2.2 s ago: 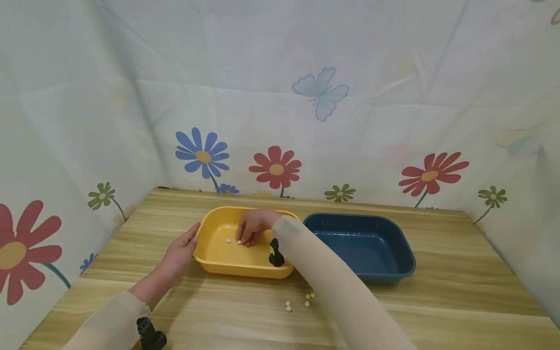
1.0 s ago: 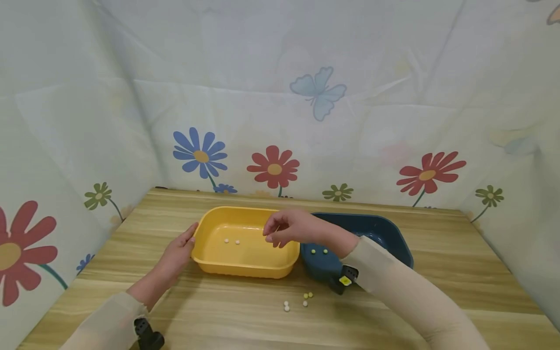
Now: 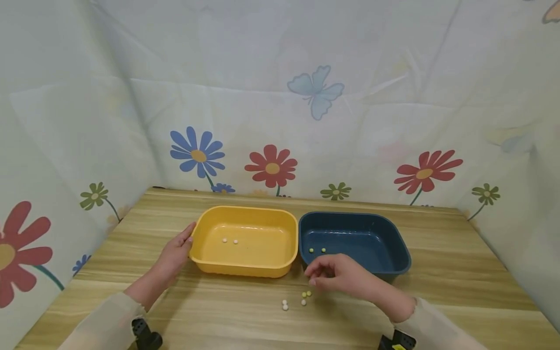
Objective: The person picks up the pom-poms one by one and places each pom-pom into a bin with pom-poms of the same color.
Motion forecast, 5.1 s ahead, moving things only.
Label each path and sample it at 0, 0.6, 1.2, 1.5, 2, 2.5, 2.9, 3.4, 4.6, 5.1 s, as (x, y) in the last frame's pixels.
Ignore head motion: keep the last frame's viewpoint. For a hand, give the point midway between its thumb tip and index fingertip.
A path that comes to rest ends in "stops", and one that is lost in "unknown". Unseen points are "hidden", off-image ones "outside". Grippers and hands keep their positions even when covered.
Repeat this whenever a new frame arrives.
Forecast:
yellow pom-pom: (309, 293) (309, 293) (309, 297) (308, 298) (310, 299) (309, 295) (312, 295) (317, 285) (336, 221) (339, 225)
right hand: (302, 278) (306, 296) (303, 294) (304, 296) (304, 298) (303, 295) (306, 295) (312, 284) (332, 222) (334, 225)

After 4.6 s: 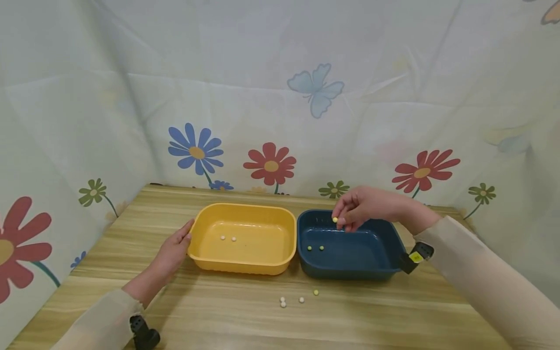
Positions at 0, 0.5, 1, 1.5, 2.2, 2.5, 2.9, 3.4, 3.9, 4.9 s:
yellow pom-pom: (335, 220) (338, 223) (340, 238) (334, 245) stops
right hand: (331, 221) (333, 223) (334, 237) (329, 244) (329, 246) (328, 245) (330, 230) (332, 237) (325, 276) (310, 290)

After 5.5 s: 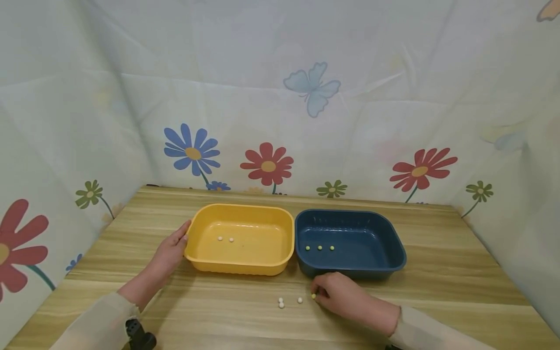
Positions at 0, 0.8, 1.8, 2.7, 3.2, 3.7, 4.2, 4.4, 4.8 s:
yellow pom-pom: (313, 296) (319, 282) (343, 231) (345, 241) (342, 247) stops
right hand: (307, 294) (314, 282) (337, 232) (338, 241) (337, 246) (337, 247) (339, 244) (338, 234) (331, 223)

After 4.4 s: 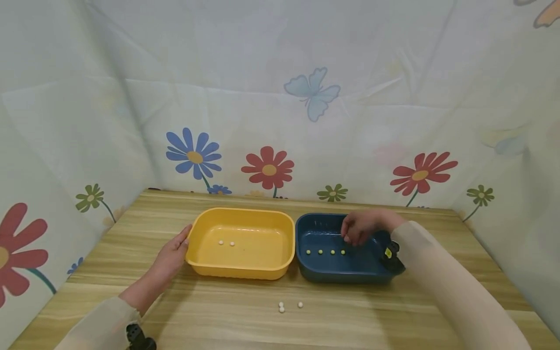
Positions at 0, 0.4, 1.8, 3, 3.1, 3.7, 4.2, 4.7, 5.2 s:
white pom-pom: (300, 304) (300, 304) (300, 304) (296, 290) (294, 284) (277, 244) (260, 219) (247, 220) (241, 226)
right hand: (338, 238) (332, 226) (296, 302) (291, 288) (289, 282) (272, 245) (256, 221) (243, 221) (238, 227)

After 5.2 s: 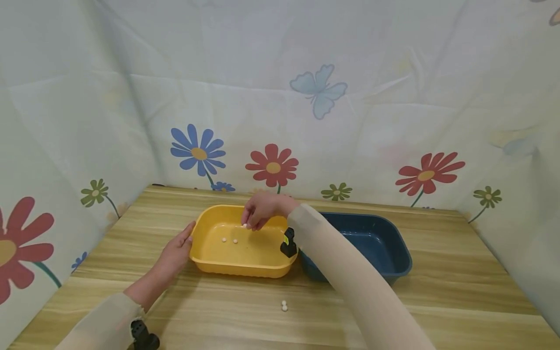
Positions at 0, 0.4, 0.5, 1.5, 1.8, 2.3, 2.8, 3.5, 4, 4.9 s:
white pom-pom: (245, 225) (246, 234) (247, 236) (245, 243) stops
right hand: (241, 226) (243, 233) (243, 235) (242, 239) (239, 223) (264, 216) (281, 252) (282, 298) (282, 305) (283, 306)

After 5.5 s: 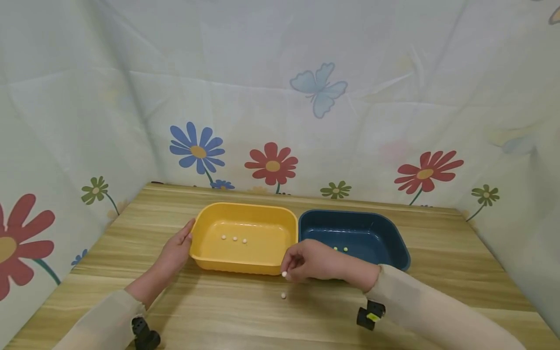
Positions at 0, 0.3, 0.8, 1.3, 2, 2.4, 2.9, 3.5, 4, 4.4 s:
white pom-pom: (284, 273) (278, 252) (264, 227) (255, 220) (253, 231) (252, 236) (254, 243) stops
right hand: (280, 274) (274, 253) (260, 229) (252, 222) (249, 231) (249, 236) (250, 241) (250, 242) (250, 236) (251, 223)

